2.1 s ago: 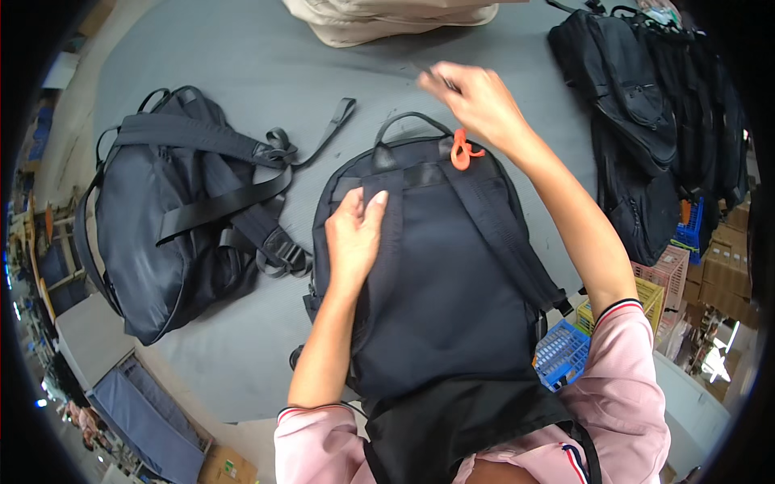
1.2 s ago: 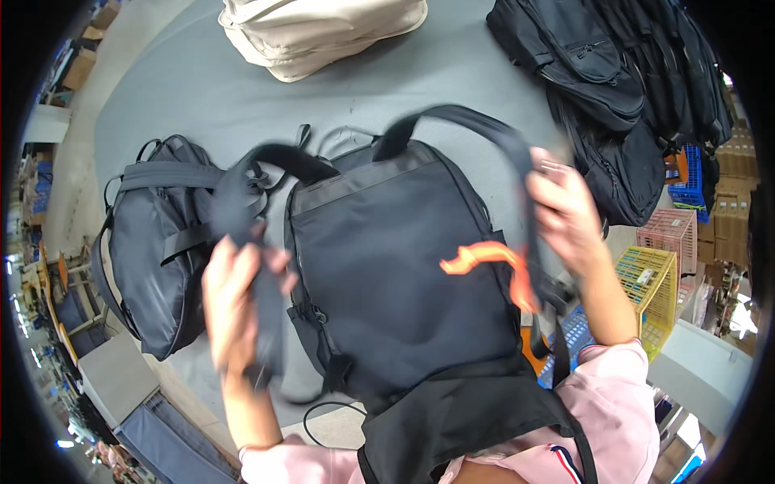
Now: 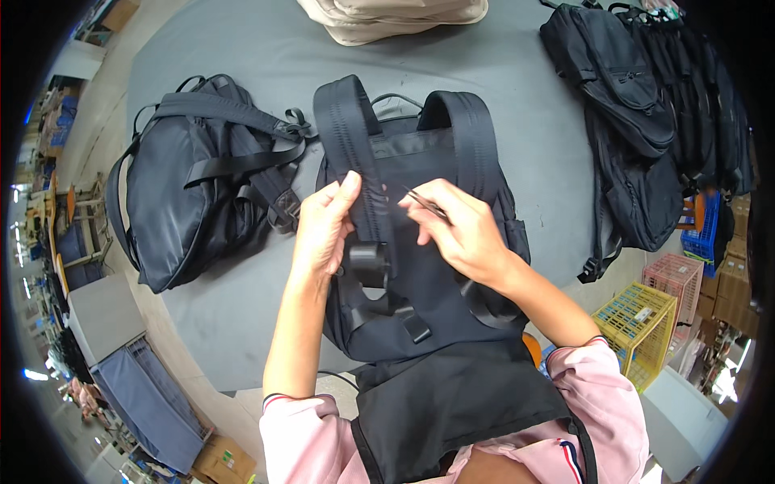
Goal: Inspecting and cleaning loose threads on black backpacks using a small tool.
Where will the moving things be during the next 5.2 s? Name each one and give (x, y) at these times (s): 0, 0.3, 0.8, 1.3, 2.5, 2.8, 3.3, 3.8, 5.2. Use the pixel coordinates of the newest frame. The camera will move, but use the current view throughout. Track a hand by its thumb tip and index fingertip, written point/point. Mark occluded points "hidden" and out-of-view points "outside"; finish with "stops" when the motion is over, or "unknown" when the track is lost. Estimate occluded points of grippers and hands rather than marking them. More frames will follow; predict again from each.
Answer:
black backpack: (418, 236) (417, 243) (416, 258) (422, 256) (421, 260) (419, 251) (425, 258) (420, 258) (419, 239)
thread snips with orange cord: (429, 207) (416, 200) (439, 190) (439, 220) (454, 293) (424, 277) (405, 256) (443, 310) (391, 310)
left hand: (355, 172)/(374, 187) (357, 218)/(403, 223) (373, 324)/(410, 272) (434, 310)/(410, 287) (382, 311)/(375, 290) (393, 311)/(423, 308) (434, 329)/(415, 322) (435, 346)/(415, 302) (384, 188)/(362, 166)
right hand: (411, 218)/(416, 206) (393, 219)/(410, 209) (402, 218)/(417, 206) (429, 239)/(428, 215) (451, 302)/(455, 287) (415, 289)/(393, 271) (397, 281)/(392, 272) (442, 317)/(446, 300) (399, 307)/(387, 283)

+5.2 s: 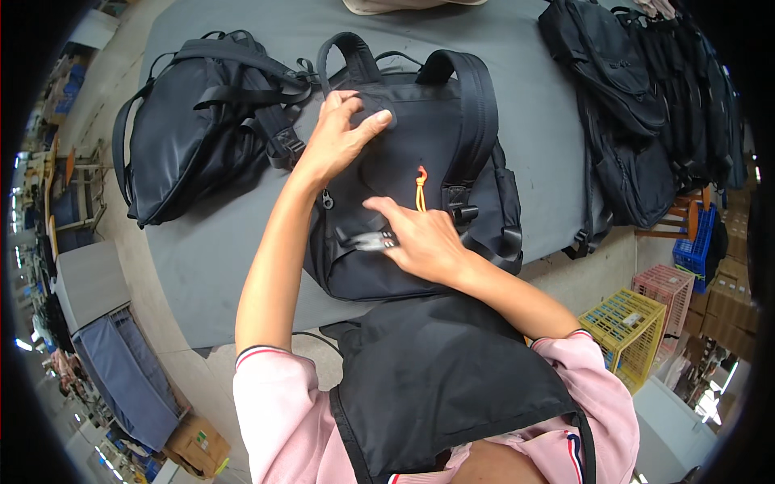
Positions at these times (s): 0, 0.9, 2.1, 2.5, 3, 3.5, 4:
black backpack: (412, 181) (402, 181) (396, 183) (398, 181) (398, 182) (399, 181) (391, 180)
thread snips with orange cord: (378, 241) (401, 218) (409, 241) (417, 240) (411, 200) (422, 220) (406, 277)
left hand: (383, 118)/(364, 106) (344, 233)/(334, 234) (386, 255)/(353, 219) (389, 254)/(357, 218) (391, 239)/(388, 226) (393, 224)/(394, 220) (314, 253)/(317, 238)
right hand: (386, 241)/(376, 210) (397, 223)/(387, 209) (412, 245)/(409, 229) (416, 243)/(412, 228) (398, 211)/(408, 229) (419, 227)/(421, 209) (408, 272)/(386, 257)

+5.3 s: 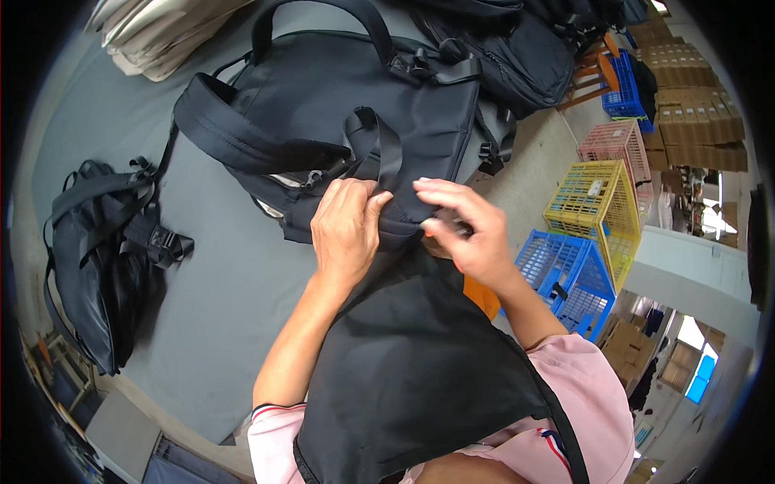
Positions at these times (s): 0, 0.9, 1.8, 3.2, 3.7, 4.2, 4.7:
black backpack: (345, 133) (319, 136) (320, 144) (320, 149) (320, 148) (317, 148) (311, 147)
thread snips with orange cord: (451, 221) (416, 197) (416, 201) (411, 202) (413, 197) (422, 193) (448, 231)
left hand: (383, 192)/(370, 192) (375, 220)/(353, 181) (365, 226)/(364, 224) (364, 227)/(362, 223) (365, 227)/(362, 222) (370, 227)/(365, 225) (355, 233)/(358, 222)
right hand: (429, 222)/(425, 196) (385, 211)/(401, 194) (427, 209)/(414, 191) (423, 211)/(412, 193) (419, 203)/(407, 188) (424, 208)/(407, 186) (421, 259)/(436, 242)

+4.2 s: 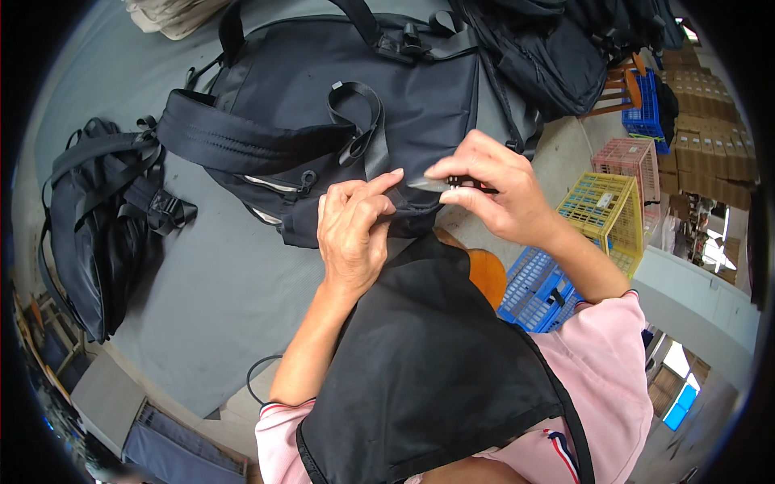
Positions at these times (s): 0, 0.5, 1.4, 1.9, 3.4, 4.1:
black backpack: (341, 121) (335, 119) (320, 152) (315, 149) (351, 145) (342, 158)
thread snips with orange cord: (451, 183) (472, 226) (489, 125) (472, 49) (472, 142) (470, 136)
left hand: (388, 211)/(385, 208) (371, 215)/(378, 205) (314, 265)/(314, 249) (392, 90)/(380, 65) (422, 97)/(423, 107) (420, 94)/(418, 112)
right hand: (450, 198)/(436, 174) (440, 251)/(458, 235) (467, 116)/(467, 125) (453, 44)/(449, 24) (451, 169)/(437, 137) (479, 141)/(470, 123)

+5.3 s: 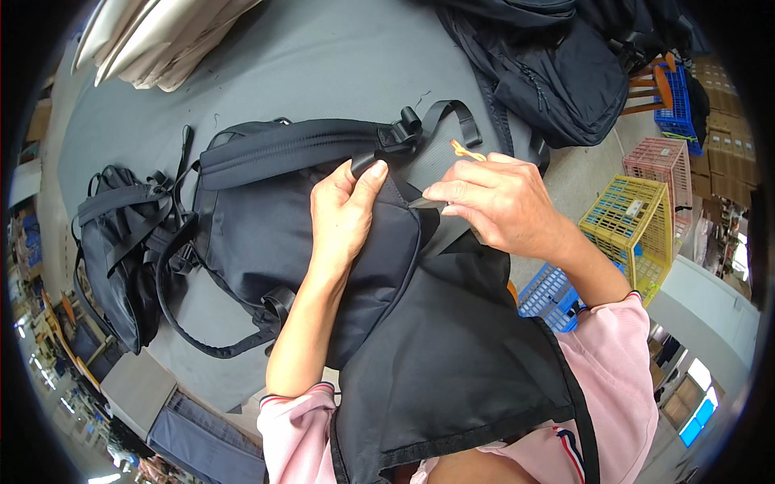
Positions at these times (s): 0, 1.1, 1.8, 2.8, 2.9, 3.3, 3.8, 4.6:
thread snips with orange cord: (436, 201) (435, 200) (453, 222) (443, 209) (439, 207) (441, 207) (440, 226) (441, 255)
right hand: (452, 207)/(439, 192) (453, 204)/(437, 190) (455, 231)/(444, 211) (453, 216)/(442, 194) (452, 214)/(440, 192) (455, 217)/(441, 198) (410, 246)/(416, 212) (411, 264)/(423, 254)

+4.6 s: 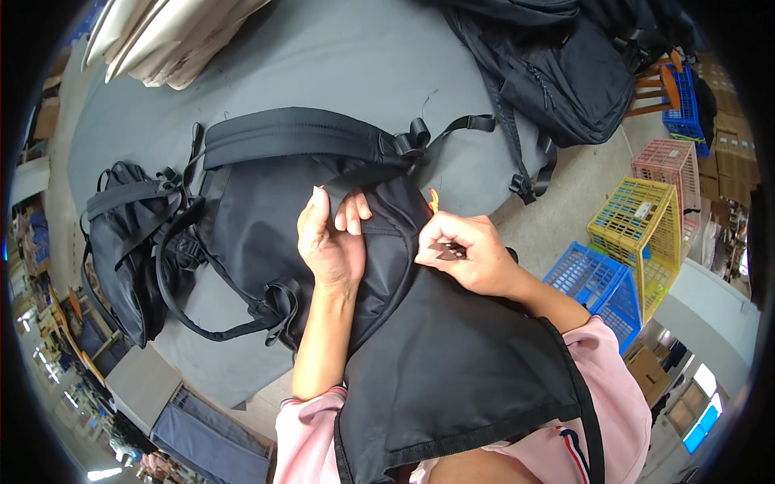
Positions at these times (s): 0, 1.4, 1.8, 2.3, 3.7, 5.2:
thread snips with orange cord: (448, 250) (438, 104) (402, 160) (393, 174) (438, 220) (440, 218)
left hand: (306, 188)/(337, 209) (402, 244)/(405, 241) (365, 250)/(364, 226) (410, 246)/(353, 251) (409, 254)/(384, 208) (416, 252)/(394, 221)
right hand: (418, 259)/(430, 250) (417, 151)/(419, 152) (374, 183)/(389, 186) (372, 201)/(366, 192) (436, 227)/(432, 199) (438, 230)/(427, 207)

